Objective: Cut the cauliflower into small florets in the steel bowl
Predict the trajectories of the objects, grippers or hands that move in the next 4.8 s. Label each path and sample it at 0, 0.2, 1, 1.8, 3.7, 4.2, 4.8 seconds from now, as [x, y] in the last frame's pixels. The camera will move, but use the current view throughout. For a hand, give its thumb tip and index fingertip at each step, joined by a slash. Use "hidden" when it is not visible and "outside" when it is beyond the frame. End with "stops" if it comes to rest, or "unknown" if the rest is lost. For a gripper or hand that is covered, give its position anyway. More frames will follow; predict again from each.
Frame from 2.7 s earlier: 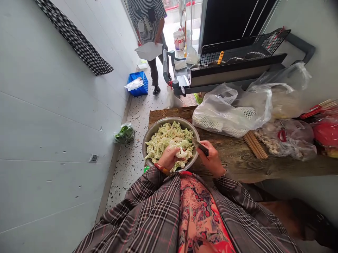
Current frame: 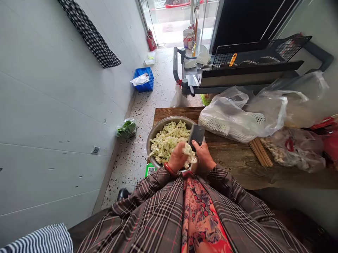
cleaver: [196, 137] [198, 137] [191, 150] [188, 151] hidden [197, 143] [190, 151]
cauliflower piece: [189, 153] [177, 145] [179, 148] [180, 153] [180, 156] [182, 156] [175, 151]
left hand: [188, 153]/[187, 149] [178, 146]/[176, 142] [185, 154]/[183, 148] [187, 159]/[186, 153] [184, 161]/[183, 147] [186, 160]/[183, 145] [179, 156]/[177, 149]
right hand: [193, 141]/[192, 144] [195, 140]/[195, 138] [190, 155]/[184, 146] [188, 156]/[185, 156] unknown

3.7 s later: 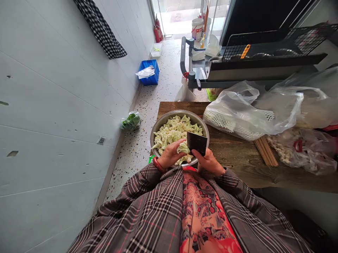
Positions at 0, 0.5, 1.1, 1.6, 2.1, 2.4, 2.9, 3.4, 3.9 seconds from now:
cleaver: hidden [202, 137] [193, 144] [193, 146] [193, 146] [190, 146] [186, 149] [203, 138] [211, 139]
cauliflower piece: [183, 148] [185, 148] [178, 144] [180, 144] [181, 145] [181, 146] [181, 147] [174, 148] hidden
left hand: [187, 154]/[187, 140] [189, 153]/[187, 138] [183, 148]/[181, 141] [185, 148]/[185, 144] [186, 151]/[186, 149] [187, 152]/[187, 150] [189, 151]/[185, 148] [179, 150]/[179, 143] [183, 125]/[183, 122]

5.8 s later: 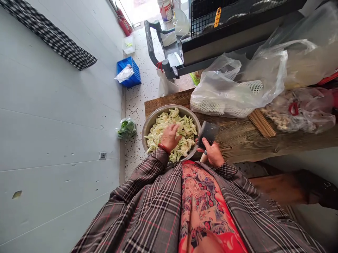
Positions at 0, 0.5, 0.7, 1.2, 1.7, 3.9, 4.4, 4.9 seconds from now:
cleaver: [207, 136] [208, 136] [206, 135] [207, 136] [201, 136] [189, 126] [189, 136] [187, 138]
cauliflower piece: hidden hidden hidden hidden [172, 137] [171, 143] [164, 144] [168, 143]
left hand: [180, 136]/[179, 126] [179, 133]/[181, 128] [187, 144]/[186, 143] [187, 147]/[188, 142] [168, 136]/[168, 132] [176, 150]/[176, 142] [165, 149]/[166, 136] [168, 148]/[168, 135]
right hand: [203, 139]/[200, 138] [204, 139]/[200, 138] [202, 139]/[199, 138] [202, 140]/[199, 138] [196, 141]/[193, 141] [185, 133]/[185, 138] [187, 139]/[185, 141] unknown

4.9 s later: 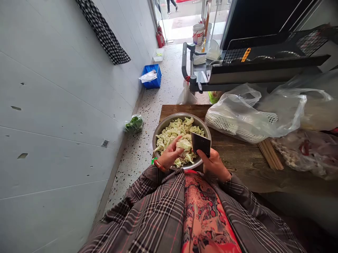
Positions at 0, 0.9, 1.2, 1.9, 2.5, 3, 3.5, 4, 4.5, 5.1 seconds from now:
cleaver: [201, 145] [197, 149] [200, 145] [196, 144] [195, 152] [194, 151] [203, 143] [201, 145] [198, 148] [195, 148]
cauliflower piece: [184, 145] [185, 146] [186, 146] [181, 145] [182, 147] [183, 151] [185, 153] [179, 143] [183, 144] [182, 145]
left hand: [184, 149]/[184, 138] [186, 151]/[187, 140] [187, 150]/[187, 140] [181, 146]/[183, 141] [186, 152]/[187, 146] [189, 155]/[190, 151] [186, 153]/[188, 146] [180, 147]/[181, 139] [184, 147]/[184, 139] [184, 149]/[186, 147]

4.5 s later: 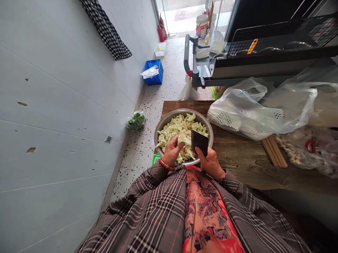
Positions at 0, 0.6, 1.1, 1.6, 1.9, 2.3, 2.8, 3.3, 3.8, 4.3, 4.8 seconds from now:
cleaver: [199, 143] [196, 144] [195, 144] [194, 145] [193, 143] [192, 144] [189, 152] [203, 140] [208, 140] [210, 140] [210, 138]
cauliflower piece: [184, 139] [183, 141] [183, 142] [182, 138] [182, 139] [183, 141] [182, 148] [183, 151] hidden hidden hidden
left hand: [185, 143]/[185, 135] [185, 144]/[187, 142] [185, 145]/[187, 143] [184, 142]/[185, 135] [185, 143]/[187, 136] [187, 146]/[189, 139] [187, 155]/[185, 146] [186, 152]/[186, 143] [188, 133]/[190, 130] [192, 135]/[194, 134] [184, 126]/[182, 125]
right hand: [196, 149]/[194, 152] [194, 149]/[191, 147] [193, 150]/[190, 147] [193, 151]/[189, 146] [192, 150]/[188, 144] [192, 151]/[189, 140] [188, 157]/[184, 146] [200, 144]/[199, 149] [205, 143]/[202, 141] [208, 143]/[204, 139] [208, 141]/[202, 140]

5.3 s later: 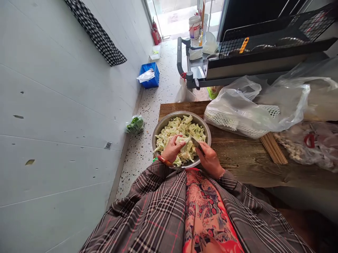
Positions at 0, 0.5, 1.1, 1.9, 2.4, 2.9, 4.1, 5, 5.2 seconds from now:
cleaver: [197, 145] [193, 149] [191, 151] [197, 131] [202, 135] [194, 143] [187, 146] [193, 140] [188, 146]
cauliflower piece: [182, 141] [182, 146] [182, 149] [188, 148] [180, 140] [180, 142] [180, 148] [175, 145] [176, 145]
left hand: [187, 142]/[184, 137] [187, 149]/[185, 148] [188, 150]/[185, 150] [191, 149]/[188, 148] [180, 146]/[180, 136] [184, 148]/[184, 140] [188, 152]/[186, 143] [178, 149]/[178, 139] [180, 150]/[181, 141]
right hand: [197, 150]/[191, 142] [194, 158]/[187, 146] [194, 157]/[187, 148] [195, 134]/[194, 136] [200, 139]/[197, 144] [193, 150]/[189, 150] [187, 152]/[185, 152] [192, 146]/[190, 146] [189, 153]/[186, 153]

